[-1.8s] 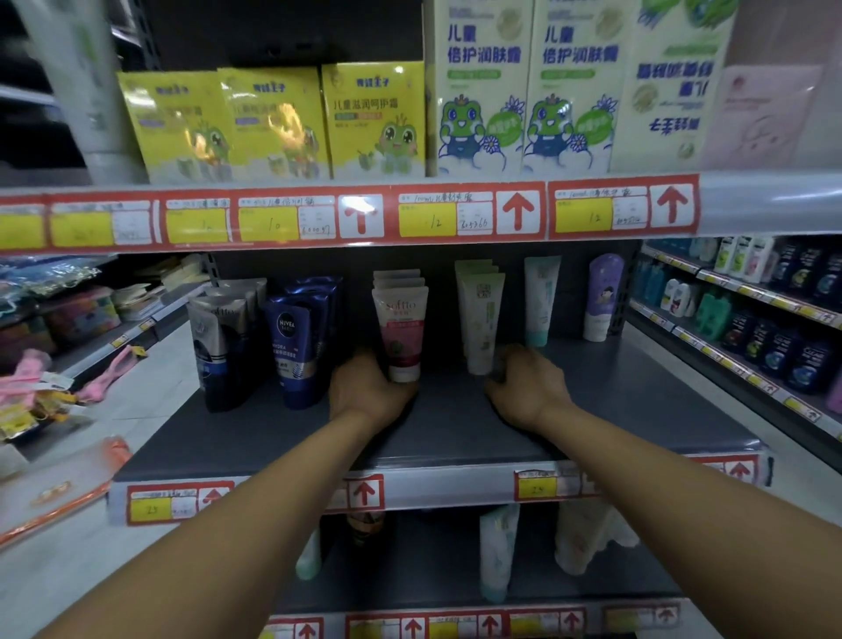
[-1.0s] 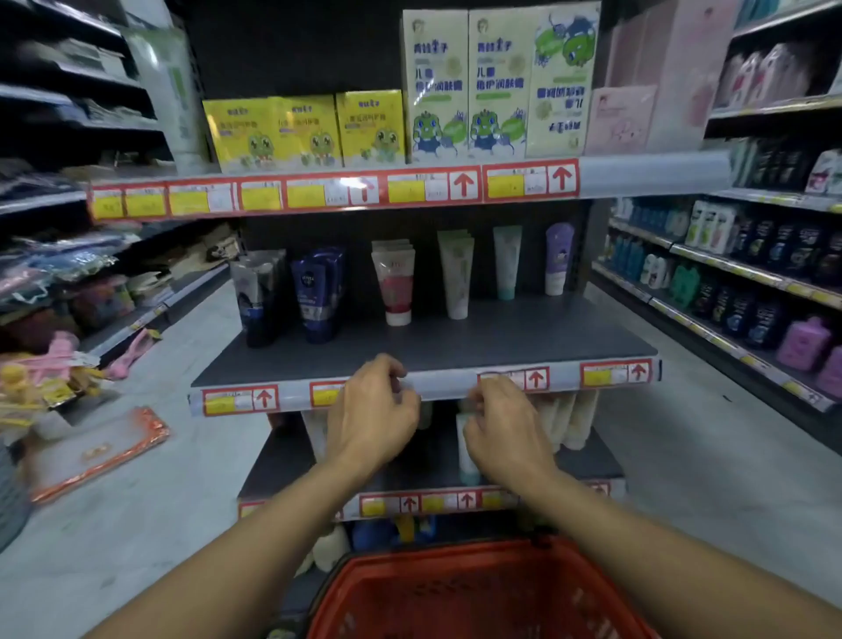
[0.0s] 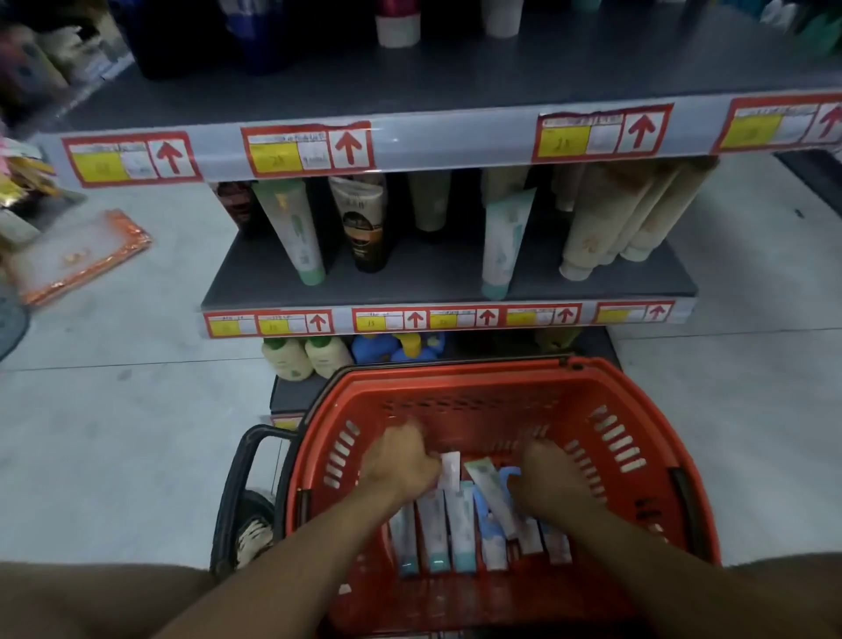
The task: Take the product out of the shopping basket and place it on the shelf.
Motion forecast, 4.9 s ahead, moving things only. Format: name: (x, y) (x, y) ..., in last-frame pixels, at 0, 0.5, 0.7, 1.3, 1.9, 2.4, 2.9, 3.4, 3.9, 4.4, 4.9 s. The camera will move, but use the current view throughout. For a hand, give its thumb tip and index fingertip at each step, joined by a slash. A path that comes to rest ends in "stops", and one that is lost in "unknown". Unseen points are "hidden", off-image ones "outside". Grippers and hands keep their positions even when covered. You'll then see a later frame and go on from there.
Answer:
pink and white tube: (447, 470) (447, 470) (447, 470) (435, 488) (441, 469) (458, 428) (466, 340) (459, 141) outside outside outside
light green and white tube: (491, 494) (491, 494) (491, 494) (487, 494) (510, 468) (547, 419) (579, 322) (618, 111) outside outside outside
left hand: (430, 454)/(425, 443) (434, 480)/(416, 443) (424, 484)/(413, 460) (440, 500)/(411, 484) (448, 503)/(421, 485) (467, 463)/(434, 443) (481, 381)/(438, 368) (498, 210)/(434, 186) outside (443, 10)/outside (447, 40)/(387, 20)
right hand: (513, 477)/(521, 480) (502, 495)/(510, 490) (500, 508)/(507, 490) (485, 499)/(511, 490) (510, 507)/(536, 472) (549, 467)/(572, 445) (567, 386)/(602, 353) (569, 208)/(645, 145) (543, 13)/outside (530, 34)/outside (527, 62)/(567, 60)

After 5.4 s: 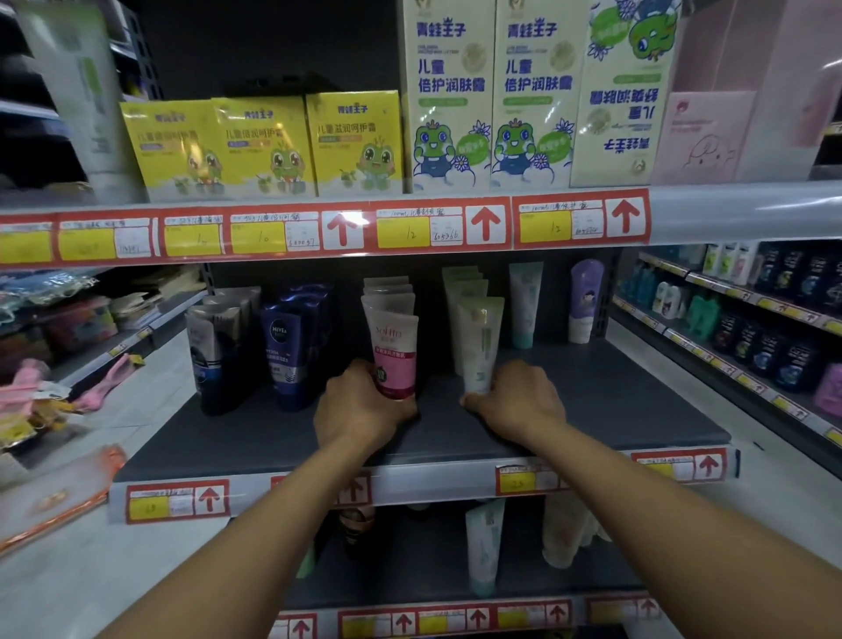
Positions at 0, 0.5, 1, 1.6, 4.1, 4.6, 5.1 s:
left hand: (423, 401)/(386, 381) (411, 386)/(383, 373) (408, 385)/(381, 372) (411, 400)/(372, 372) outside outside outside

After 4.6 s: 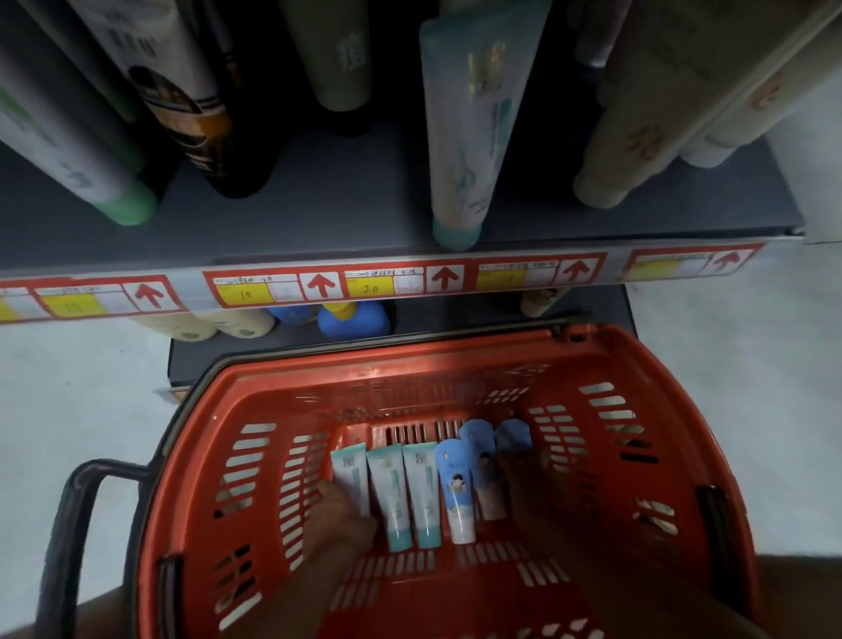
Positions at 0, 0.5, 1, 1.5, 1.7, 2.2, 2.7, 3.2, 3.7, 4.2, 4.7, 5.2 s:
white tube with teal cap: (351, 481) (344, 467) (355, 498) hidden hidden hidden hidden hidden hidden hidden hidden hidden
blue cartoon tube: hidden (507, 446) (558, 456) hidden hidden hidden hidden hidden hidden hidden hidden hidden
left hand: (374, 515)/(330, 488) (376, 499)/(332, 470) (399, 515)/(353, 475) (573, 478)/(436, 387) unknown

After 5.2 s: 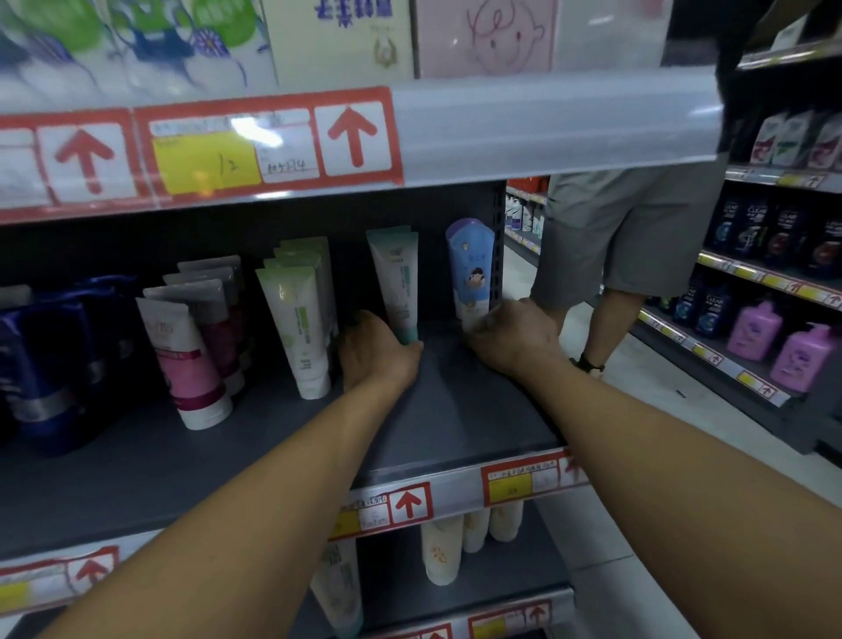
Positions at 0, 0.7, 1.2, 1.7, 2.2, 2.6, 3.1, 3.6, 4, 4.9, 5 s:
white tube with teal cap: outside outside outside outside outside outside outside outside outside outside (347, 629)
blue cartoon tube: outside outside outside outside outside outside outside outside outside (482, 588) (505, 529)
left hand: (420, 342)/(372, 323) (389, 424)/(365, 364) (219, 605)/(231, 536) outside outside outside outside outside outside outside outside/(343, 603)
right hand: (462, 323)/(488, 323) (459, 398)/(469, 380) (336, 565)/(341, 538) outside outside outside outside outside outside outside/(504, 607) (473, 602)/(518, 551)

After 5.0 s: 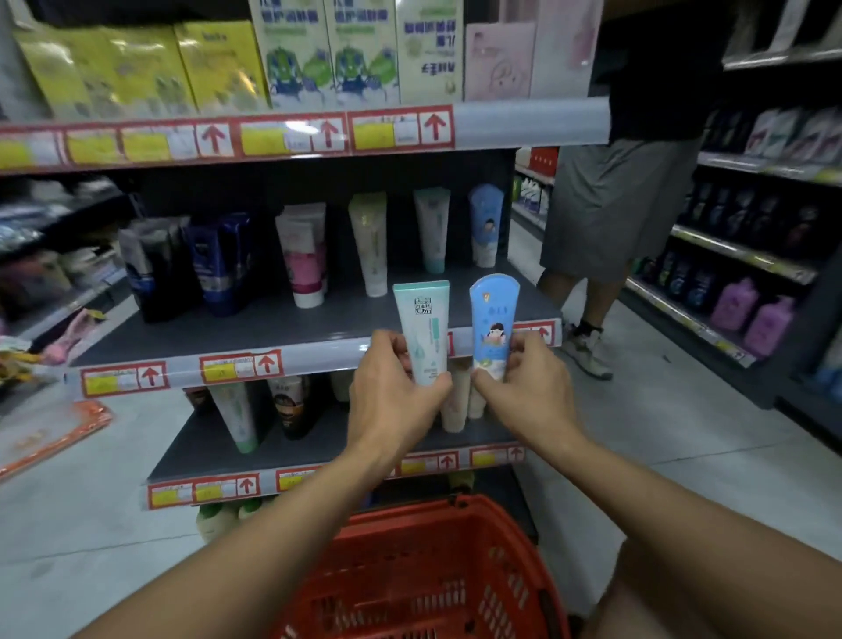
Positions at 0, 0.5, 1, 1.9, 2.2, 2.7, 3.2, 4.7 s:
white tube with teal cap: (424, 332) (450, 252) (448, 259) (441, 239) stops
blue cartoon tube: (493, 325) (520, 246) (515, 259) (494, 236) stops
left hand: (449, 374)/(414, 351) (470, 286)/(437, 264) (473, 292)/(436, 276) (455, 275)/(424, 268) (460, 272)/(425, 268) (455, 270)/(421, 267) (450, 291)/(426, 270) (359, 500)/(358, 493)
right hand: (475, 368)/(500, 349) (501, 281)/(528, 261) (497, 294)/(525, 273) (486, 267)/(507, 269) (477, 270)/(501, 271) (484, 264)/(500, 268) (486, 278)/(511, 268) (419, 512)/(427, 513)

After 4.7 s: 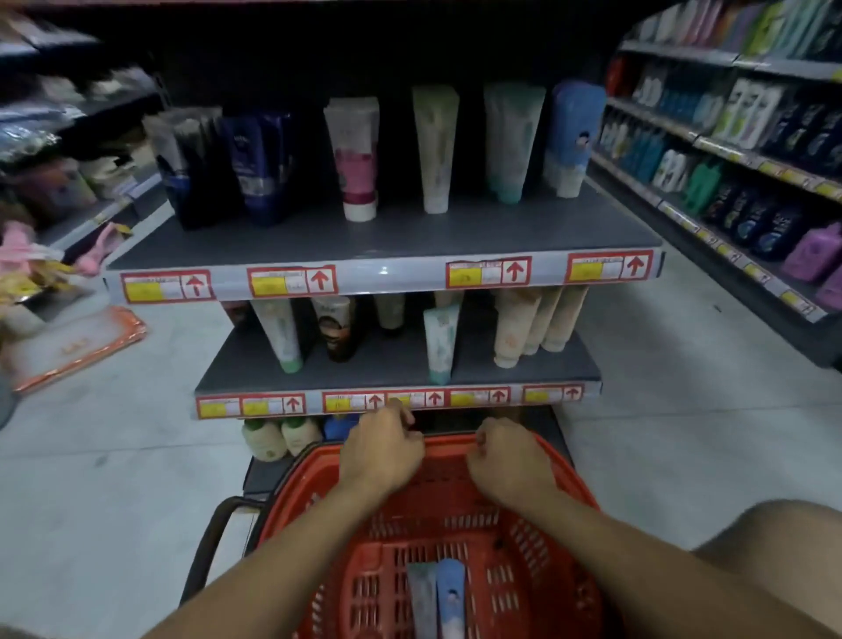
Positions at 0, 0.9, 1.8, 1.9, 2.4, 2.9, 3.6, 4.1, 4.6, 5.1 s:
white tube with teal cap: (422, 599) (422, 599) (426, 589) (426, 578) (433, 500) (453, 437) (529, 272) (569, 96) (554, 127) (541, 132)
blue cartoon tube: (451, 597) (447, 592) (452, 568) (453, 555) (472, 486) (513, 431) (601, 264) (634, 118) (627, 133) (608, 138)
left hand: (414, 431)/(412, 423) (425, 586)/(411, 584) (440, 615)/(418, 597) (443, 599)/(420, 584) (444, 539)/(421, 518) (465, 470)/(437, 450) (524, 332)/(492, 309) (549, 199)/(521, 171) (547, 200)/(517, 177) (537, 206)/(507, 184)
right hand: (475, 447)/(481, 448) (455, 578)/(470, 559) (446, 580)/(459, 575) (450, 568)/(459, 571) (467, 517)/(487, 500) (503, 455)/(520, 440) (548, 329)/(571, 301) (575, 215)/(607, 193) (579, 216)/(605, 190) (567, 214)/(592, 221)

